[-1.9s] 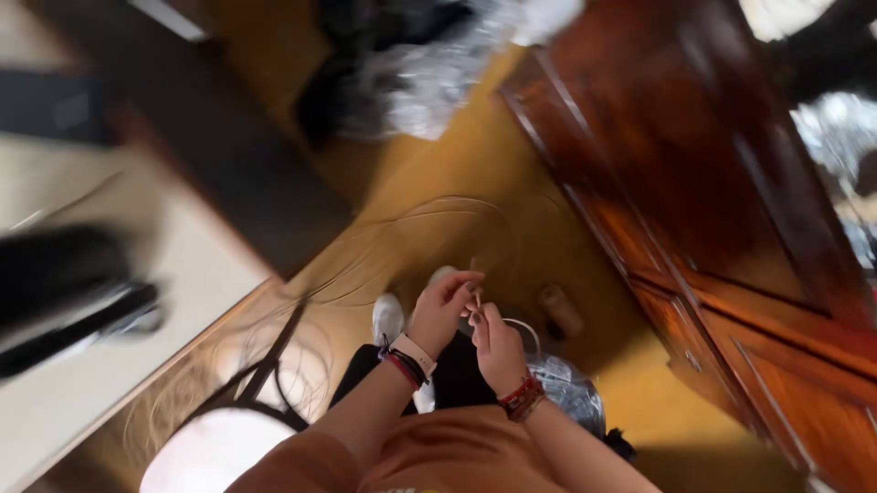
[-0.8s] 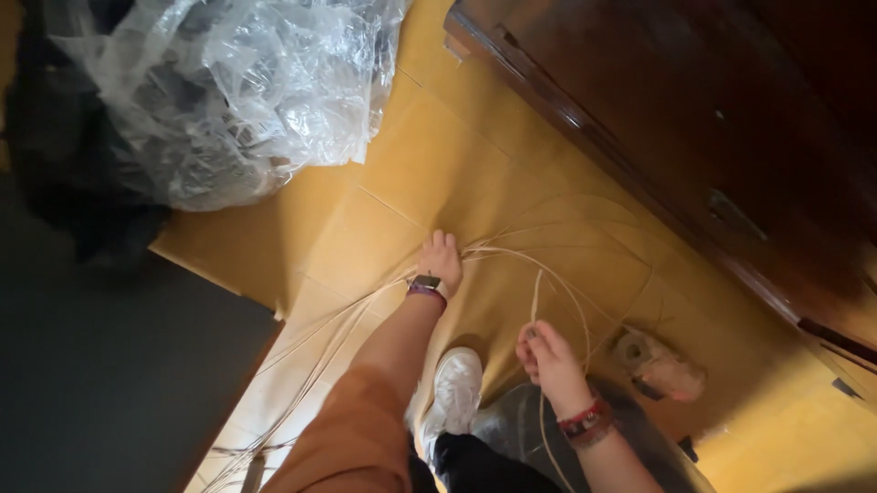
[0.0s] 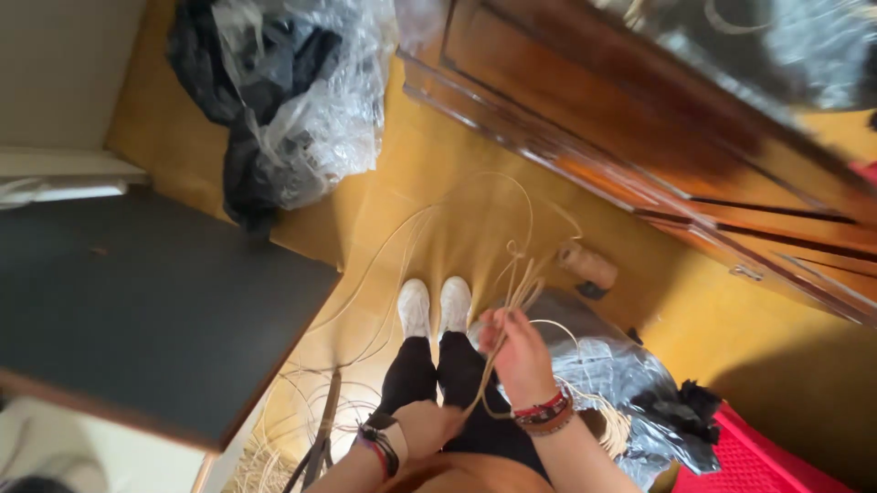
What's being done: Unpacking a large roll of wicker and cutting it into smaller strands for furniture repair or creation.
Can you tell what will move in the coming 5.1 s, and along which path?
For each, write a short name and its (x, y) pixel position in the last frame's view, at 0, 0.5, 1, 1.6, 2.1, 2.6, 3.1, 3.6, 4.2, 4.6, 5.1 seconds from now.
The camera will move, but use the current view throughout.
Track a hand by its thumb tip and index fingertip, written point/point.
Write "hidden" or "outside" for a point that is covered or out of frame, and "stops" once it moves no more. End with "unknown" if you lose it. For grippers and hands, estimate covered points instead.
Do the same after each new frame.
bundle of wicker strands: (491, 359) (419, 402) (337, 401) (326, 432) (332, 346) (334, 398) outside outside (322, 380) outside outside
left hand: (462, 417)/(450, 424) (436, 309)/(452, 317) (358, 398)/(376, 355) (353, 446)/(344, 391) (465, 418)/(469, 419) (468, 459)/(459, 459) outside outside/(325, 392) (480, 440)/(485, 408) (205, 486)/(244, 467) (400, 465)/(413, 447)
right hand: (501, 321)/(497, 325) (506, 448)/(485, 397) (440, 472)/(449, 481) (410, 478)/outside (398, 430)/(420, 460) (351, 490)/outside outside outside outside outside outside

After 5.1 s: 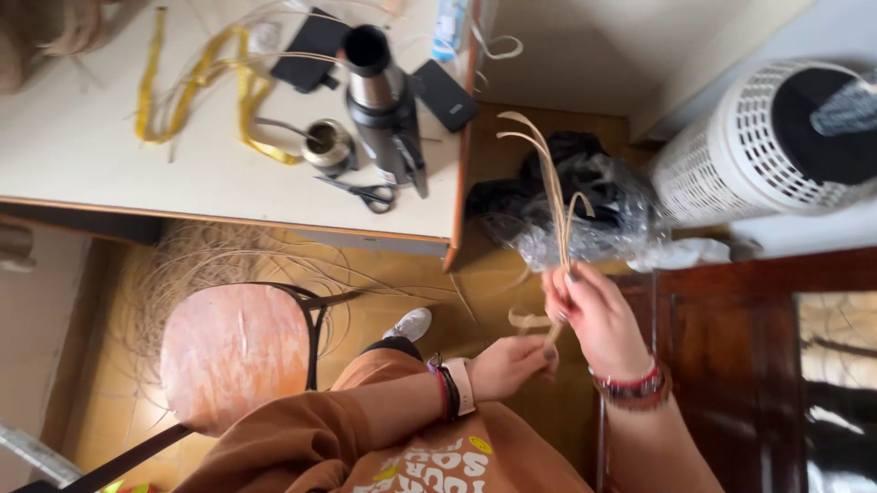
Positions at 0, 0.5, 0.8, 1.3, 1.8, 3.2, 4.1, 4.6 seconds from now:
bundle of wicker strands: (563, 260) (499, 263) (446, 250) (361, 265) (292, 257) (180, 186) (122, 229) (183, 215)
left hand: (551, 351)/(558, 355) (491, 201)/(500, 224) (419, 161)/(422, 190) (360, 228)/(375, 256) (309, 238)/(335, 269) (192, 211)/(211, 224) (143, 237)/(166, 250) (184, 217)/(202, 242)
right hand: (571, 278)/(567, 302) (540, 376)/(544, 398) (526, 365)/(512, 344) (406, 227)/(392, 226) (273, 228)/(276, 241) (164, 183)/(167, 183) (114, 225)/(102, 215) (189, 211)/(183, 204)

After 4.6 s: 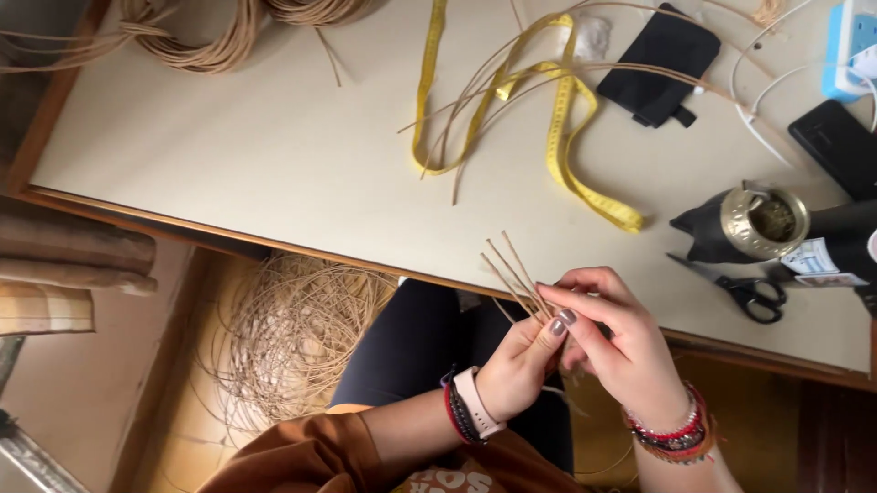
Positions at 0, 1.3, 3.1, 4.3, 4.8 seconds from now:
bundle of wicker strands: (545, 312) (497, 350) (441, 354) (428, 393) (446, 366)
left hand: (561, 321)/(574, 361) (418, 293)/(433, 299) (498, 435)/(495, 373) (490, 433)/(488, 353) (471, 419)/(462, 339)
right hand: (572, 311)/(542, 292) (559, 391)/(541, 397) (530, 418)/(539, 419) (546, 405)/(554, 416) (566, 403)/(567, 393)

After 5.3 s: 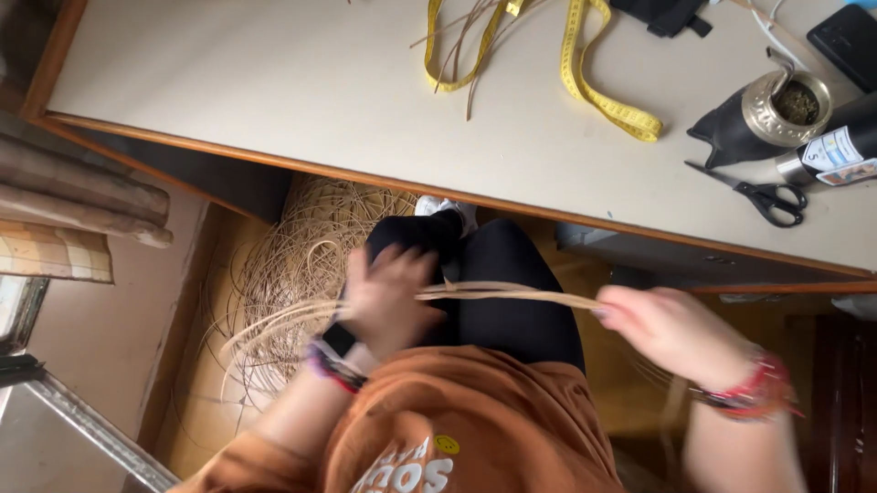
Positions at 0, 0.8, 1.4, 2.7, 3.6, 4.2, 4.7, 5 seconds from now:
bundle of wicker strands: (459, 292) (461, 274) (462, 301) (503, 277) (455, 291) (446, 285) (485, 243) (454, 295)
left hand: (434, 319)/(428, 300) (520, 344)/(512, 242) (481, 291)/(472, 279) (462, 277)/(439, 287) (522, 328)/(517, 246) (499, 294)/(504, 237) (434, 245)/(425, 247) (538, 297)/(529, 272)
right hand: (604, 319)/(610, 327) (563, 303)/(578, 309) (572, 310)/(565, 314) (645, 308)/(653, 325) (583, 303)/(574, 304) (586, 304)/(593, 311) (646, 303)/(657, 324) (572, 297)/(552, 290)

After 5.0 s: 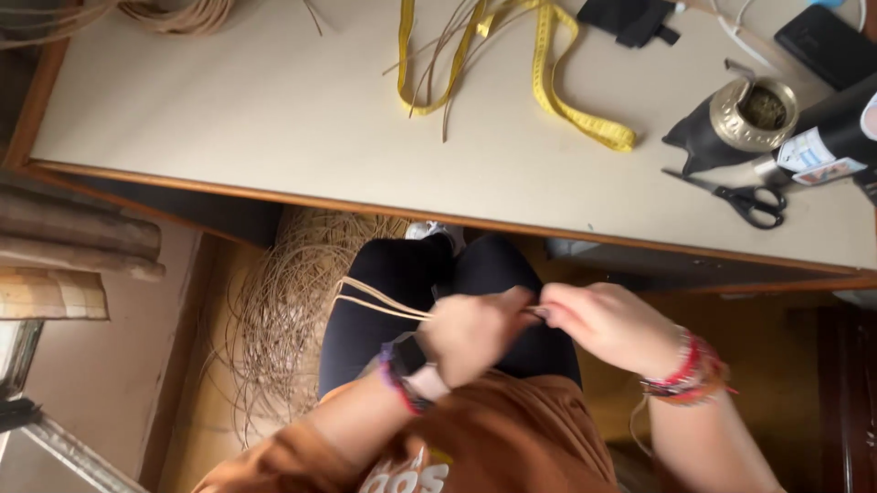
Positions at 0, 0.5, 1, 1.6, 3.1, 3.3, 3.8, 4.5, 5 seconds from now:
bundle of wicker strands: (438, 316) (442, 311) (473, 304) (486, 275) (399, 322) (404, 317) (418, 308) (405, 299) (413, 277)
black-handled scissors: (737, 197) (737, 197) (737, 197) (715, 200) (512, 293) (516, 282) (518, 302) (501, 300) (545, 209)
left hand: (521, 314)/(511, 289) (546, 345)/(540, 281) (576, 344)/(573, 295) (582, 259)/(579, 279) (477, 292)/(481, 318) (486, 279)/(492, 302) (497, 315)/(507, 332) (478, 303)/(487, 324) (466, 248)/(475, 265)
right hand: (556, 310)/(537, 304) (555, 320)/(569, 327) (603, 320)/(615, 329) (722, 236)/(719, 199) (527, 316)/(499, 328) (522, 305)/(506, 322) (545, 311)/(512, 352) (536, 303)/(498, 342) (545, 247)/(557, 218)

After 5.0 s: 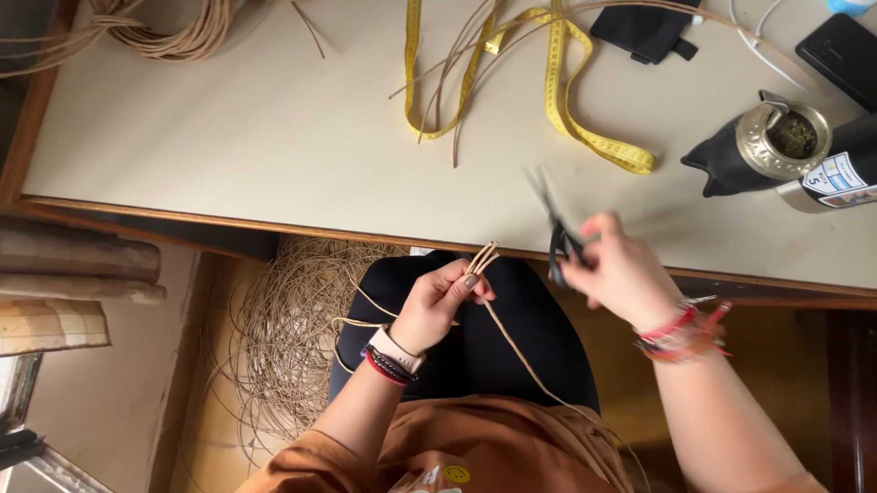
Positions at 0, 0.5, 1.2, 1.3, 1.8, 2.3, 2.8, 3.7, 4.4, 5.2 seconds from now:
bundle of wicker strands: (425, 308) (440, 296) (445, 356) (442, 360) (438, 361) (446, 365) (450, 361) (440, 346) (465, 317) (412, 346)
black-handled scissors: (562, 237) (559, 197) stops
left hand: (479, 278)/(488, 295) (468, 264)/(481, 280) (492, 319)/(504, 347) (495, 323)/(508, 351) (493, 323)/(503, 344) (493, 333)/(513, 346) (495, 333)/(516, 344) (469, 301)/(492, 310) (467, 281)/(484, 293) (494, 383)/(502, 371)
right hand: (560, 273)/(572, 241) (529, 342)/(523, 365) (500, 313)/(496, 282) (505, 309)/(493, 298) (493, 315)/(483, 308) (504, 302)/(491, 300) (510, 305)/(506, 276) (506, 323)/(507, 355) (477, 338)/(475, 326) (523, 344)/(544, 352)

